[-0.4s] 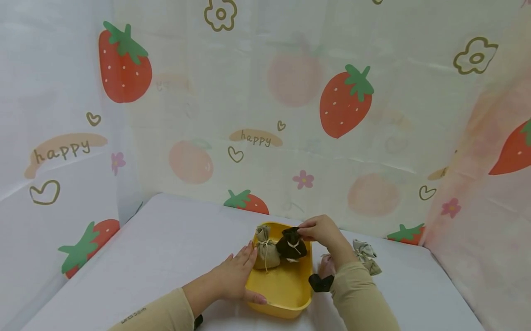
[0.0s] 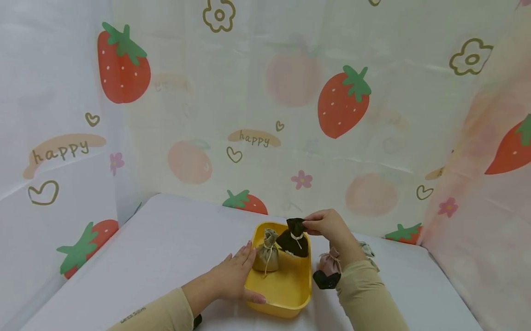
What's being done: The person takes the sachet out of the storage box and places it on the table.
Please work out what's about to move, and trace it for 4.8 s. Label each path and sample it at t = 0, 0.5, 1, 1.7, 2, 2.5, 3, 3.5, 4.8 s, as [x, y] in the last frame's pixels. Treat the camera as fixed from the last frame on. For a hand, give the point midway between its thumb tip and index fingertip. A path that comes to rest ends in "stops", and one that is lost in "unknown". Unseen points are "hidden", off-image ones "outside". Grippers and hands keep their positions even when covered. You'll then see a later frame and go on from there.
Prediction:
dark brown drawstring sachet: [294, 239] [304, 237] [322, 235] [363, 233] [379, 236] [393, 244] [394, 253] [390, 263] [383, 279]
right hand: [297, 219] [306, 215] [323, 212] [364, 211] [381, 215] [393, 223] [392, 233] [385, 241] [379, 251]

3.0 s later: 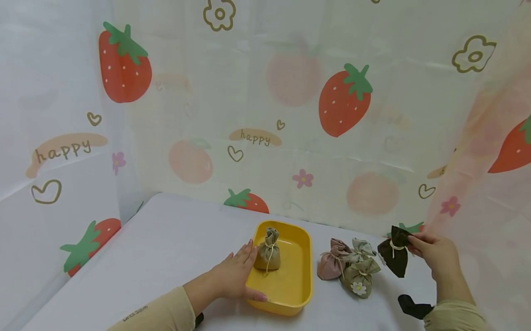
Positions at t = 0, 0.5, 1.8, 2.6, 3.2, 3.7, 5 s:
dark brown drawstring sachet: [395, 252] [391, 262] [384, 278] stops
right hand: [393, 232] [387, 240] [380, 250] [378, 238] [350, 229] [320, 221] [277, 220]

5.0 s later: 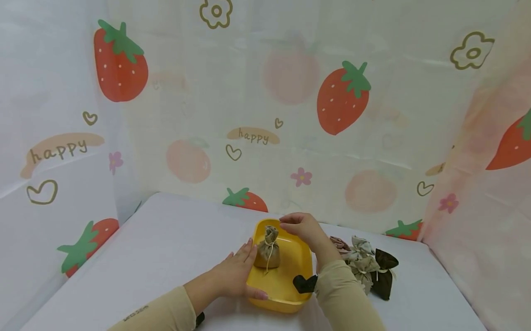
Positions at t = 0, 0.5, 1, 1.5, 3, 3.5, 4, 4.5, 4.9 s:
khaki drawstring sachet: [267, 251] [267, 251] [267, 251] [267, 253] [278, 239] [289, 231] [314, 232] [333, 244] [341, 253]
right hand: [276, 219] [270, 223] [266, 226] [266, 232] [280, 217] [292, 209] [315, 210] [334, 218] [342, 227]

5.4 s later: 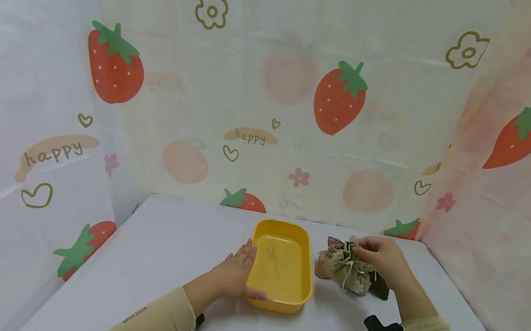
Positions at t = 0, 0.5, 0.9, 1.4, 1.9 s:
khaki drawstring sachet: [339, 266] [339, 279] [336, 286] stops
right hand: [342, 241] [338, 254] [337, 261] [342, 258] unknown

